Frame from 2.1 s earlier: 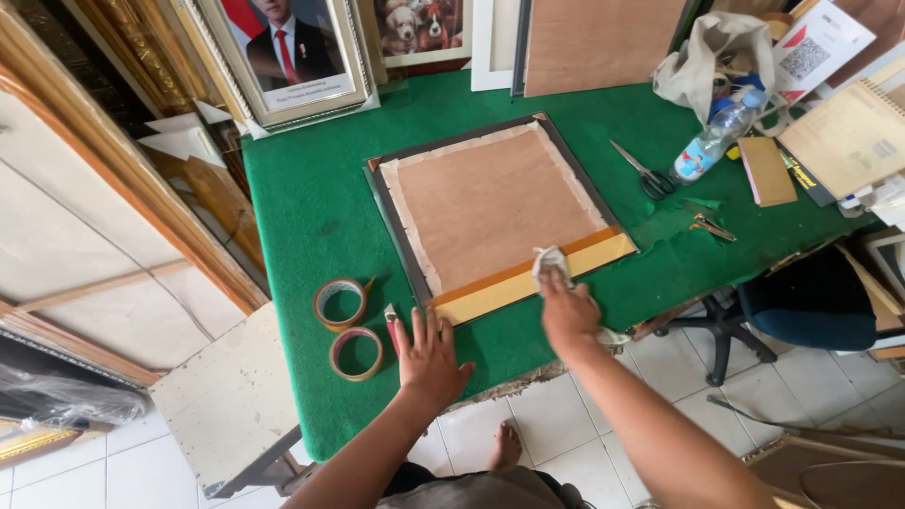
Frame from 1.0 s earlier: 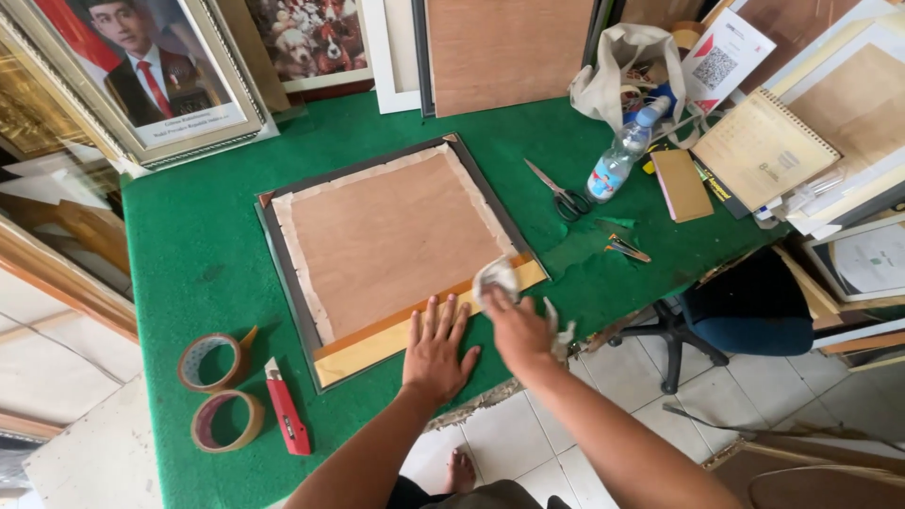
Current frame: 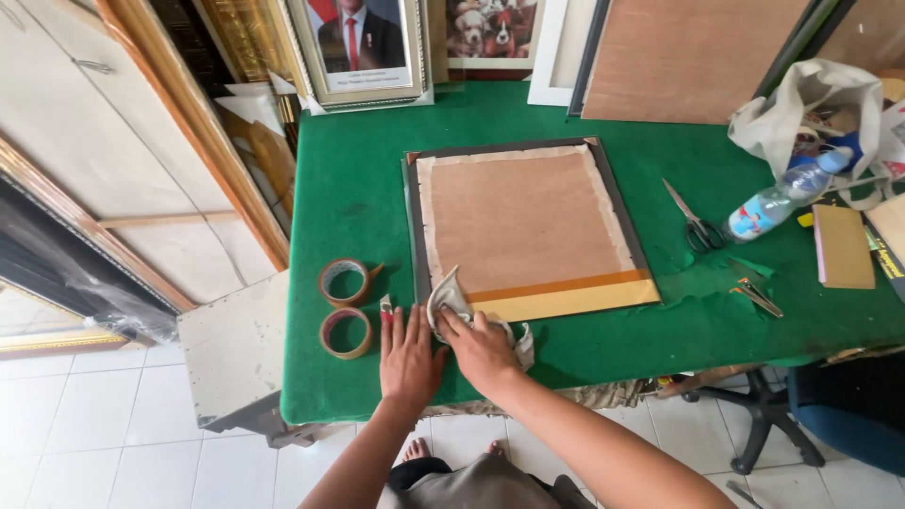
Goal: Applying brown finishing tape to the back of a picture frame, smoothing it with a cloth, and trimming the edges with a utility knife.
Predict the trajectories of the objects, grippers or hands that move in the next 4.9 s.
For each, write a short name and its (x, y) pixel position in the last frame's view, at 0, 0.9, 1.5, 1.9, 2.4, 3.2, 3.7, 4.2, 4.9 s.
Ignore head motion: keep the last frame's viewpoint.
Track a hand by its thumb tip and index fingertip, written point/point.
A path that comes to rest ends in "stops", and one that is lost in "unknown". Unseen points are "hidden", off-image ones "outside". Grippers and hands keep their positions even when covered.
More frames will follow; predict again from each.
black picture frame with plywood backing: (526, 226) (526, 226) (526, 226) (519, 229) (532, 181) outside outside (531, 210) (525, 212)
off-white cloth rag: (452, 301) (575, 279) (710, 274) (710, 233) stops
left hand: (446, 352)/(424, 310) (542, 342)/(528, 295) (558, 272)/(546, 238) (430, 244)/(388, 238) (445, 138)/(412, 160) outside (390, 61)/(402, 91) (433, 213)/(416, 248) (374, 295)/(360, 285)
right hand: (463, 341)/(437, 317) (583, 314)/(567, 288) (672, 225)/(682, 194) (602, 213)/(617, 195) (623, 155)/(622, 166) outside outside (616, 213)/(622, 229) (573, 216)/(576, 198)

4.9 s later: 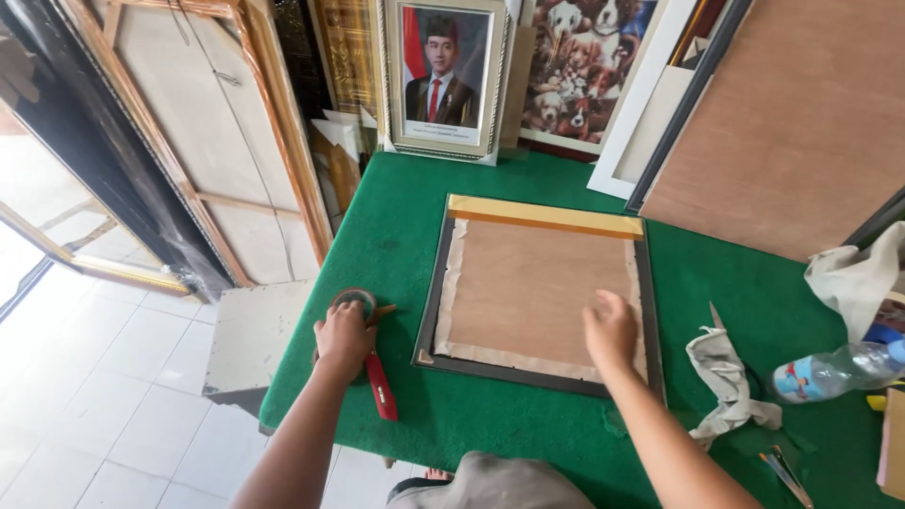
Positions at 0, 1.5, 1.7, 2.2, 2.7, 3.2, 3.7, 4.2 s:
dark brown tape roll: (353, 307) (455, 316) (469, 331) (408, 326) (417, 336) (424, 340) stops
left hand: (372, 329)/(363, 315) (459, 345)/(456, 336) (477, 352)/(464, 327) (409, 345)/(409, 313) (430, 333)/(427, 317) (442, 335)/(432, 327) stops
right hand: (589, 311)/(599, 293) (480, 333)/(484, 313) (499, 324)/(504, 326) (660, 361)/(665, 363) (657, 371)/(664, 375) (665, 377)/(663, 384) (663, 383)/(681, 375) (664, 386)/(668, 380)

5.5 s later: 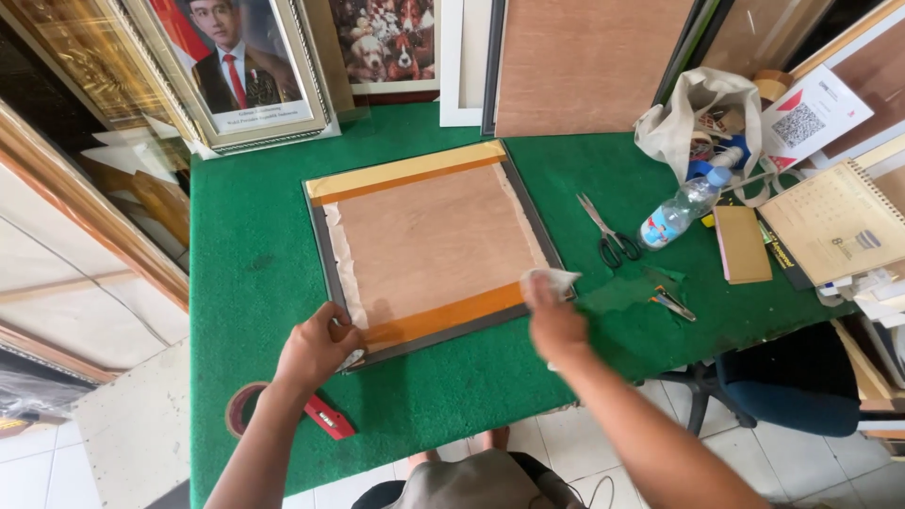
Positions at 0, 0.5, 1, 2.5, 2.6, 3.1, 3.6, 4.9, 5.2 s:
off-white cloth rag: (552, 286) (556, 292) (556, 291) (546, 293) (541, 297) (461, 317) (376, 327) (359, 333) (364, 331)
dark brown tape roll: (345, 345) (377, 310) (323, 344) (333, 346) hidden hidden hidden (308, 344) (313, 344)
left hand: (361, 336)/(348, 328) (386, 290)/(372, 310) (334, 334)/(321, 319) (331, 333)/(319, 329) (332, 332)/(318, 331) (332, 332)/(318, 330) (332, 332)/(316, 328) (313, 338)/(303, 345) (313, 338)/(306, 344)
right hand: (550, 317)/(537, 288) (550, 321)/(542, 286) (551, 325)/(541, 285) (545, 318)/(540, 279) (529, 319)/(531, 285) (460, 357)/(453, 309) (374, 366)/(352, 341) (347, 365)/(338, 356) (345, 366)/(341, 360)

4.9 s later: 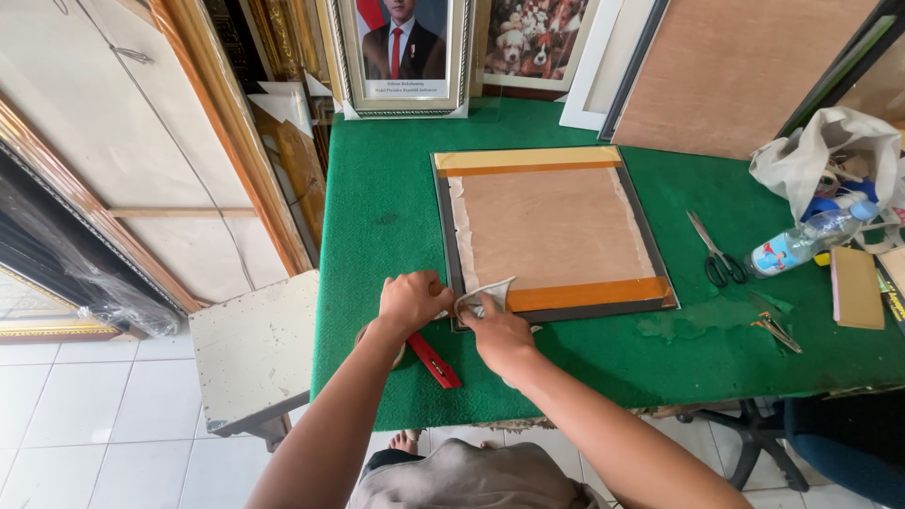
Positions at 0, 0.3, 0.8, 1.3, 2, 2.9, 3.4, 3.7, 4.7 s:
off-white cloth rag: (488, 298) (487, 299) (481, 299) (568, 302) (628, 295) (685, 290) (684, 297) (585, 302) (553, 325)
left hand: (449, 293)/(435, 300) (449, 294)/(436, 300) (449, 294)/(438, 298) (449, 293)/(434, 296) (573, 342)/(567, 298) (612, 345)/(603, 298) (605, 352)/(600, 301) (551, 315)/(557, 283) (435, 300)/(423, 270)
right hand: (483, 323)/(467, 315) (473, 325)/(464, 321) (462, 327)/(453, 312) (560, 320)/(559, 291) (615, 298)/(611, 287) (677, 314)/(666, 282) (673, 307)/(678, 281) (581, 336)/(558, 305) (437, 363)/(442, 343)

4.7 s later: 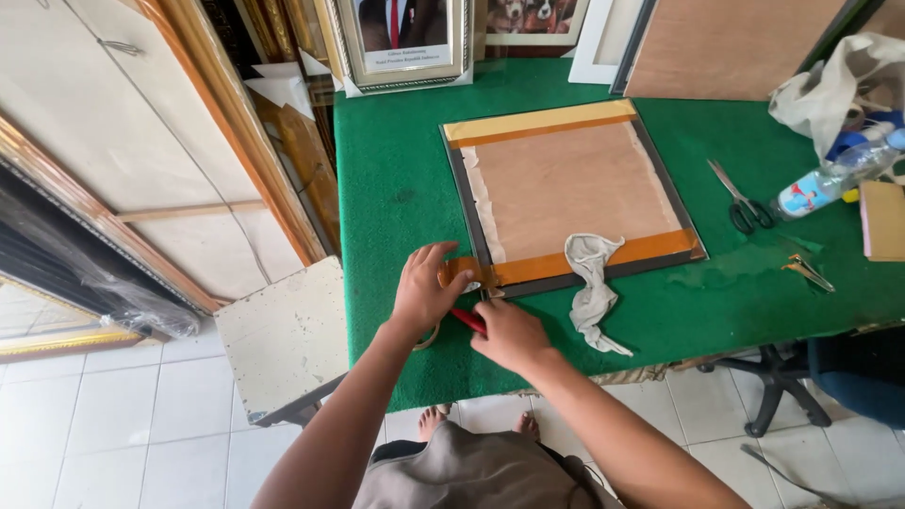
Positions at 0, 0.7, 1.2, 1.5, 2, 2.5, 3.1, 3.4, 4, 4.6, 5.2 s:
off-white cloth rag: (593, 287) (593, 287) (593, 287) (593, 287) (578, 256) (530, 183) (545, 190) stops
dark brown tape roll: (458, 274) (461, 276) (462, 276) (462, 274) (413, 248) (404, 248) stops
tan tape roll with red-printed core: (421, 331) (421, 331) (421, 331) (421, 331) (421, 331) (412, 326) (463, 288) (537, 294) (603, 259) (574, 264) (661, 217)
red utility knife: (470, 320) (494, 288) (490, 284) (495, 310) (583, 272) (512, 196) (512, 217) stops
left hand: (472, 274)/(455, 245) (467, 277)/(467, 256) (467, 276)/(467, 257) (469, 278)/(467, 258) (414, 276)/(415, 265) (420, 353)/(420, 350) (476, 316)/(460, 318) (548, 316)/(541, 298) (643, 250)/(611, 241) (611, 257)/(592, 229) (714, 206)/(703, 179)
right hand: (476, 337)/(479, 316) (489, 295)/(497, 306) (482, 292)/(496, 303) (486, 323)/(499, 334) (581, 297)/(590, 277) (518, 213)/(524, 192) (468, 309)/(476, 265) (571, 280)/(573, 274) (719, 236)/(720, 230) (714, 240)/(710, 244) (717, 238)/(708, 243)

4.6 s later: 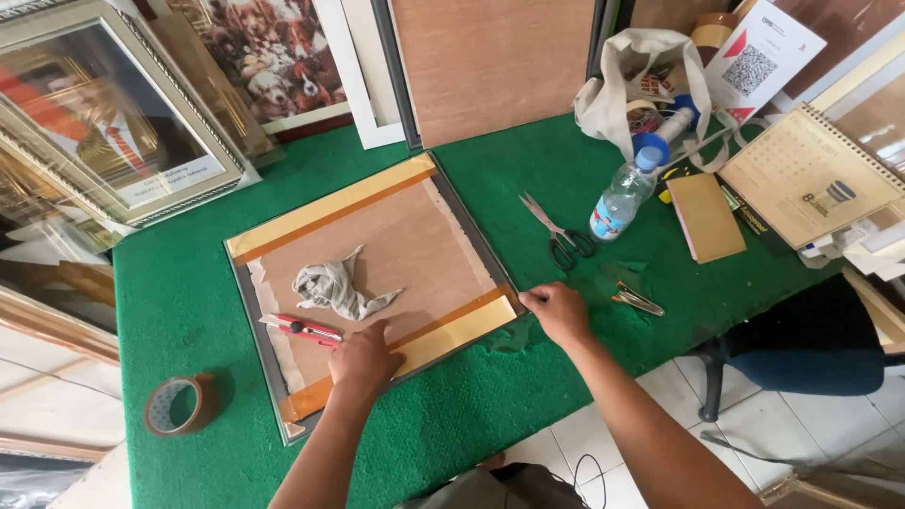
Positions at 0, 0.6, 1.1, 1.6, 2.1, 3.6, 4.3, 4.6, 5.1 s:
tan tape roll with red-printed core: (379, 366) (401, 327) (385, 370) (390, 371) (390, 370) (371, 376) (218, 459) (213, 465) (220, 461)
left hand: (402, 357)/(385, 324) (428, 316)/(422, 279) (405, 359)/(388, 328) (407, 358)/(392, 329) (407, 357)/(391, 327) (397, 356)/(377, 346) (249, 448)/(230, 440) (248, 451)/(230, 437) (252, 447)/(238, 436)

